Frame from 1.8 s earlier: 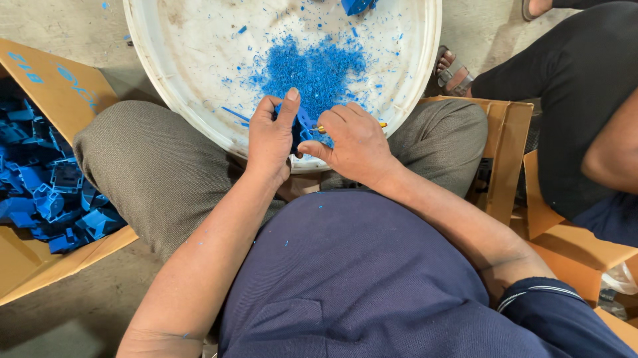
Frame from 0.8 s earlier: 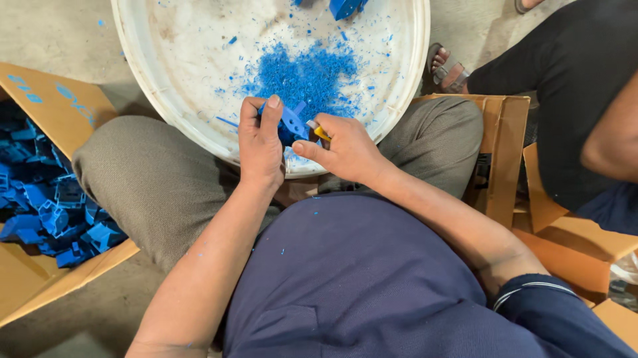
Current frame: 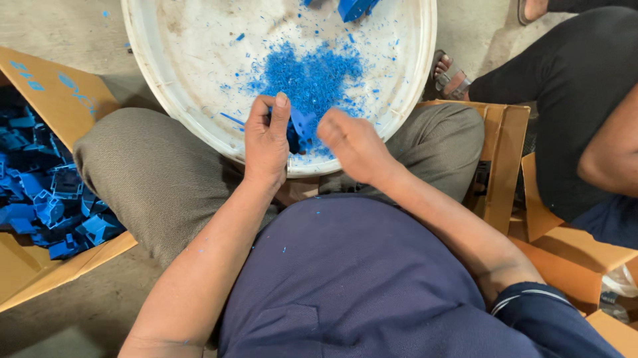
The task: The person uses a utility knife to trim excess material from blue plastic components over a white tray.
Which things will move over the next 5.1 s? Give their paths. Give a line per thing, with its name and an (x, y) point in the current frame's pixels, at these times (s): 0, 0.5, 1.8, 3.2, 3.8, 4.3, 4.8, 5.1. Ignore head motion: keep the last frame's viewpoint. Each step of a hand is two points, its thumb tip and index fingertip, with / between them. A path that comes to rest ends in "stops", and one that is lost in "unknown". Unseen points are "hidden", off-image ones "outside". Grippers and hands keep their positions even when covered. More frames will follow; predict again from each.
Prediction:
blue plastic housing: (298, 129) (304, 139) (300, 136) (320, 129) (329, 145) (324, 128) (295, 122) (297, 128)
yellow utility knife: (318, 125) (313, 121) (329, 143) (349, 140) (347, 132) (348, 129) (348, 150) (333, 150)
left hand: (283, 96)/(284, 113) (295, 103)/(295, 120) (279, 96)/(286, 119) (287, 98)/(305, 104) (318, 119)/(308, 117) (308, 118)/(302, 119) (272, 100)/(275, 106) (281, 106)/(277, 112)
right hand: (320, 129)/(328, 137) (314, 118)/(325, 120) (301, 160)/(326, 145) (331, 158)/(340, 138) (333, 147)/(332, 141) (329, 134)/(331, 129) (344, 150)/(322, 140) (344, 165)/(332, 144)

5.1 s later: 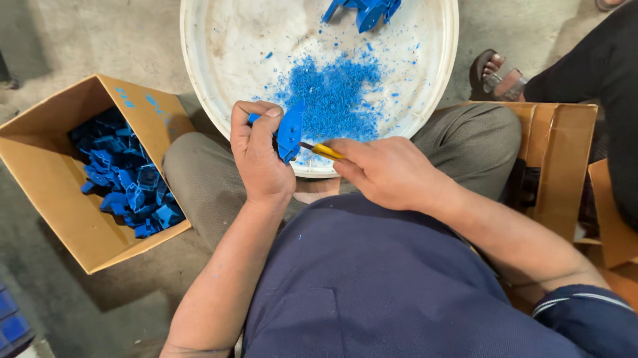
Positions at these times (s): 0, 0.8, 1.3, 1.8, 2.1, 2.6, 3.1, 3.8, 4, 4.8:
blue plastic housing: (288, 133) (293, 141) (293, 139) (303, 130) (294, 134) (301, 141) (300, 140) (296, 139) (303, 144) (291, 119)
yellow utility knife: (330, 152) (330, 153) (336, 156) (337, 142) (331, 144) (325, 160) (327, 144) (345, 146) (349, 114) (363, 115)
left hand: (272, 114)/(268, 120) (276, 119)/(276, 125) (277, 120)/(278, 123) (291, 114)/(290, 106) (280, 104)/(276, 123) (284, 110)/(282, 130) (281, 108)/(282, 130) (273, 107)/(276, 127) (282, 112)/(288, 121) (324, 131)/(296, 93)
right hand: (340, 167)/(331, 147) (338, 169)/(326, 150) (343, 172)/(332, 157) (341, 150)/(323, 139) (339, 159)/(331, 142) (332, 173)/(326, 163) (338, 162)/(329, 142) (347, 156)/(353, 152) (338, 136)/(337, 134) (357, 125)/(347, 109)

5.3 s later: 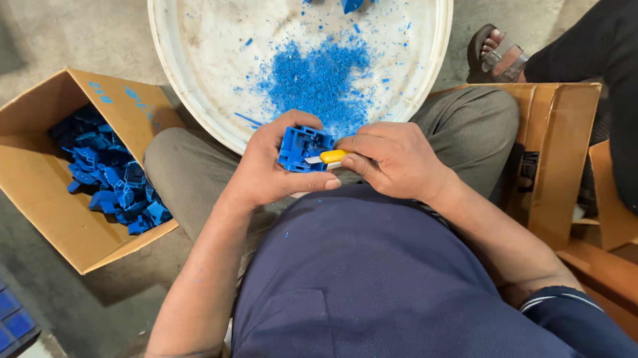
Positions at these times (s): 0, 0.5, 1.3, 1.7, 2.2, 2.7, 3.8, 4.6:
left hand: (331, 186)/(318, 135) (339, 186)/(326, 142) (350, 167)/(315, 132) (350, 164)/(311, 131) (345, 177)/(316, 136) stops

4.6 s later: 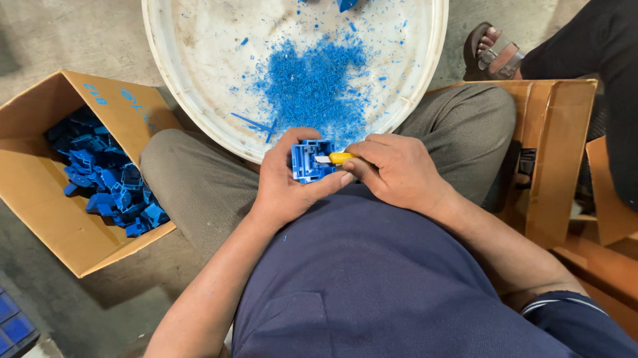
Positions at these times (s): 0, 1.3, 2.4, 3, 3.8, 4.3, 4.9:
blue plastic housing: (313, 160) (315, 162) (316, 158) (320, 159) (316, 158) (315, 157) (327, 154)
yellow utility knife: (340, 157) (338, 158) (338, 150) (334, 153) (331, 159) (337, 153) (349, 148)
left hand: (346, 178)/(322, 145) (334, 173)/(317, 139) (349, 169)/(318, 139) (354, 174)/(319, 138) (350, 169)/(320, 140) (350, 172)/(317, 140) (365, 173)/(334, 133)
right hand: (347, 165)/(348, 157) (346, 160)/(353, 163) (351, 157)/(338, 135) (343, 153)/(348, 161) (347, 165)/(344, 164) (347, 162)/(345, 154) (353, 162)/(355, 152)

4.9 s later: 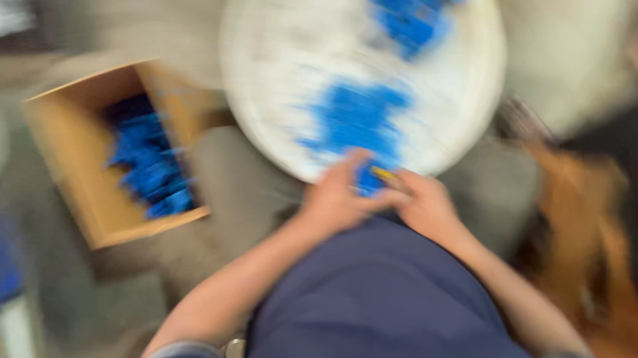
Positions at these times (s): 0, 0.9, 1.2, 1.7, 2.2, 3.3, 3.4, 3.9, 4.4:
blue plastic housing: (368, 178) (390, 153) (358, 168) (358, 166) (363, 171) (368, 183) stops
yellow utility knife: (386, 177) (443, 135) (400, 169) (396, 164) (386, 173) (381, 183) (381, 185) (389, 184) (388, 189)
left hand: (402, 200)/(376, 161) (412, 180)/(391, 142) (384, 190)/(364, 156) (390, 193)/(364, 140) (397, 195)/(373, 151) (385, 195)/(376, 161) (383, 198)/(377, 165) (382, 200)/(376, 163) (381, 206)/(381, 167)
right hand: (388, 191)/(391, 182) (445, 150)/(441, 140) (410, 177)/(403, 166) (403, 174)/(395, 162) (391, 177)/(389, 167) (388, 189)/(389, 185) (389, 189)/(389, 185) (395, 190)/(394, 175) (389, 198)/(394, 181)

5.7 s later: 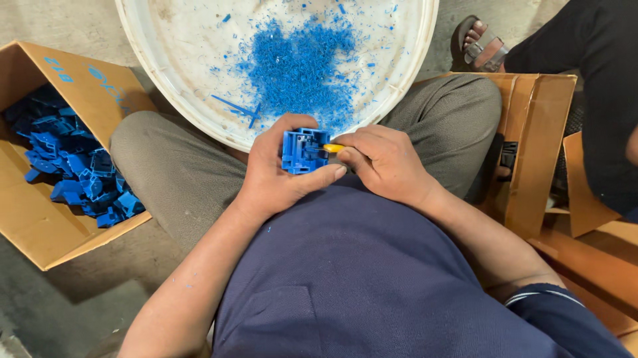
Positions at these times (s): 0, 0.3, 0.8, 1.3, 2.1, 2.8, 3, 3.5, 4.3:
blue plastic housing: (305, 151) (311, 158) (307, 155) (312, 159) (311, 155) (269, 146) (289, 134) (319, 130) (321, 125)
yellow utility knife: (334, 148) (330, 155) (331, 159) (333, 160) (336, 144) (366, 114) (354, 120) (343, 103) (348, 101)
left hand: (341, 172)/(318, 134) (339, 178)/(319, 134) (337, 180)/(318, 135) (340, 184)/(323, 138) (344, 178)/(317, 130) (286, 156)/(261, 125) (300, 151)/(275, 115) (331, 154)/(313, 128) (297, 125)/(309, 114)
right hand: (340, 153)/(336, 145) (335, 160)/(341, 154) (337, 166)/(342, 156) (338, 166)/(343, 156) (343, 151)/(344, 145) (371, 117)/(356, 119) (339, 138)/(339, 115) (332, 117)/(329, 117) (336, 109)/(333, 108)

